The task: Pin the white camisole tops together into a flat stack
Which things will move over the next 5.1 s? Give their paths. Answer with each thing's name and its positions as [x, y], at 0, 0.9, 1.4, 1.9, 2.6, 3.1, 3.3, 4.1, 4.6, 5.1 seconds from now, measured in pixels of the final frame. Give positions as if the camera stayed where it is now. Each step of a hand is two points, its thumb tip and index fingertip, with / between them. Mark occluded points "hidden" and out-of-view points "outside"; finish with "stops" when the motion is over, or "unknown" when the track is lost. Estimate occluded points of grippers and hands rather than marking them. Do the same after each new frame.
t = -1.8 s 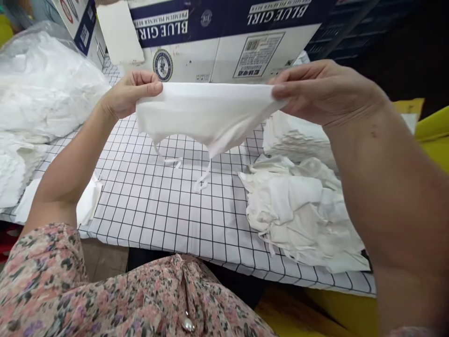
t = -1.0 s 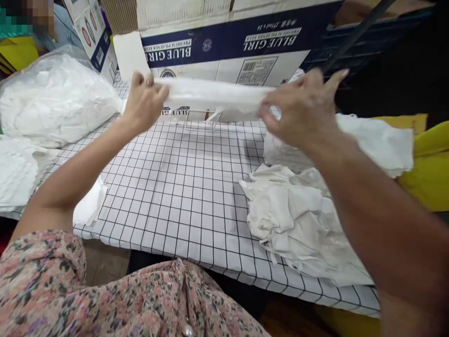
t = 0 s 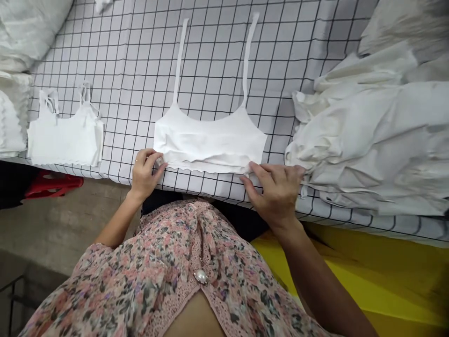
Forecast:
white camisole top: [209, 145] [207, 148] [207, 146] [208, 142] [208, 142] [208, 142] [209, 139] [210, 133] [208, 134] [208, 137]
left hand: [164, 162]/[163, 157] [166, 137]/[171, 128] [164, 132]/[163, 124] [176, 160]/[186, 144] unknown
right hand: [243, 179]/[246, 166] [251, 143]/[244, 137] [249, 142]/[252, 130] [248, 182]/[253, 170] [249, 181]/[258, 179] [245, 175]/[255, 174] [247, 168]/[244, 172] [248, 163]/[247, 161] [250, 163]/[249, 169] [251, 164]/[252, 175]

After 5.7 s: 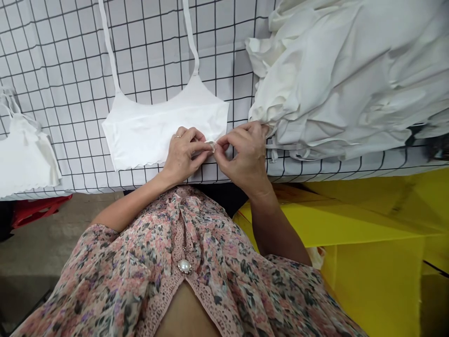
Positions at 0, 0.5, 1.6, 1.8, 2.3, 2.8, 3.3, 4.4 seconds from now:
white camisole top: [161, 127] [161, 134] [161, 134] [161, 134] [151, 144] [157, 150] [154, 149] [172, 145]
left hand: [211, 149]/[209, 152] [192, 157]/[193, 154] [87, 80]/[87, 69] [85, 41]/[86, 34] [72, 18]/[97, 49] [98, 65]/[122, 102] [121, 111]/[118, 106] [132, 120]/[128, 115]
right hand: [218, 145]/[219, 152] [216, 157]/[231, 156] [155, 50]/[153, 47] outside [91, 22]/[102, 36] [118, 92]/[130, 105] [128, 84]/[115, 85] [132, 113]/[140, 115]

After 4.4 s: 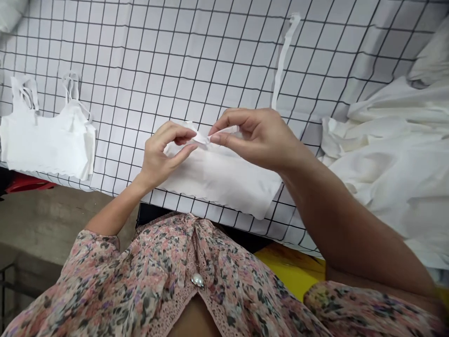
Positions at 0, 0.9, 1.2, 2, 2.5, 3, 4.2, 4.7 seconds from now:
left hand: [202, 147]/[197, 139] [196, 155]/[194, 152] [200, 158]/[195, 158] [199, 159]/[193, 161] [195, 159]/[186, 158] [178, 152]/[173, 148] [253, 63]/[251, 61] [292, 142]/[277, 146]
right hand: [205, 140]/[208, 143] [202, 145]/[206, 152] [203, 148]/[203, 158] [196, 152]/[200, 159] [191, 134]/[199, 127] [180, 84]/[180, 92] unknown

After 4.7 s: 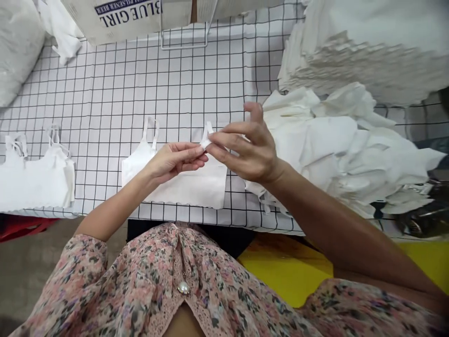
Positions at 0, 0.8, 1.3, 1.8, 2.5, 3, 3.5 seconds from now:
left hand: [208, 149]/[203, 153] [215, 155]/[201, 159] [192, 171]/[189, 167] [197, 172]/[195, 174] [198, 173]/[194, 175] [198, 172]/[190, 175] [195, 172]/[190, 161]
right hand: [208, 147]/[207, 156] [202, 159]/[199, 153] [202, 161]/[205, 164] [194, 167]/[199, 171] [192, 168]/[198, 171] [190, 161]/[197, 162] [189, 112]/[201, 115]

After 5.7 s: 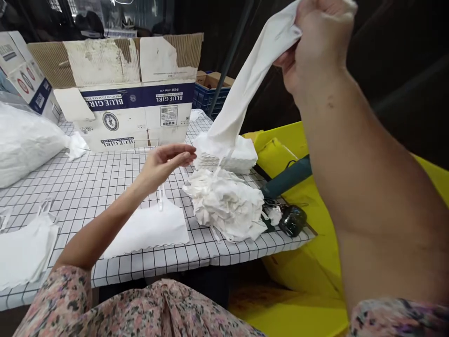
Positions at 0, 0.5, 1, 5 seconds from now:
white camisole top: hidden hidden [184, 115] [144, 135]

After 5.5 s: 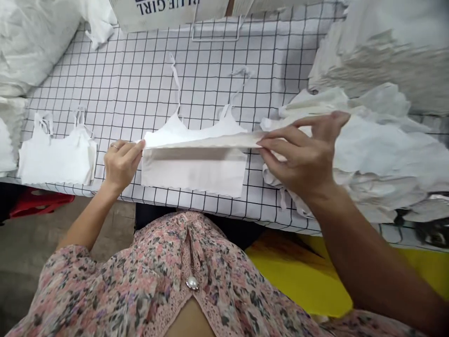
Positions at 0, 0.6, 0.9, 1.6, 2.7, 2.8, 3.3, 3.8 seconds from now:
white camisole top: [200, 140] [197, 164] [197, 164] [198, 176] [189, 170] [189, 170] [190, 170] [201, 178]
left hand: [139, 149]/[146, 147] [142, 183]/[150, 176] [164, 183]/[166, 164] [161, 95]/[162, 91] [162, 113]/[157, 122] [165, 117]/[161, 126] [168, 128]/[166, 133] [172, 162]/[168, 158]
right hand: [255, 147]/[254, 152] [238, 199]/[230, 194] [218, 206]/[219, 181] [165, 76]/[175, 72] [153, 116]/[156, 114] [156, 125]/[162, 122] [164, 129]/[170, 131] [174, 150]/[177, 155]

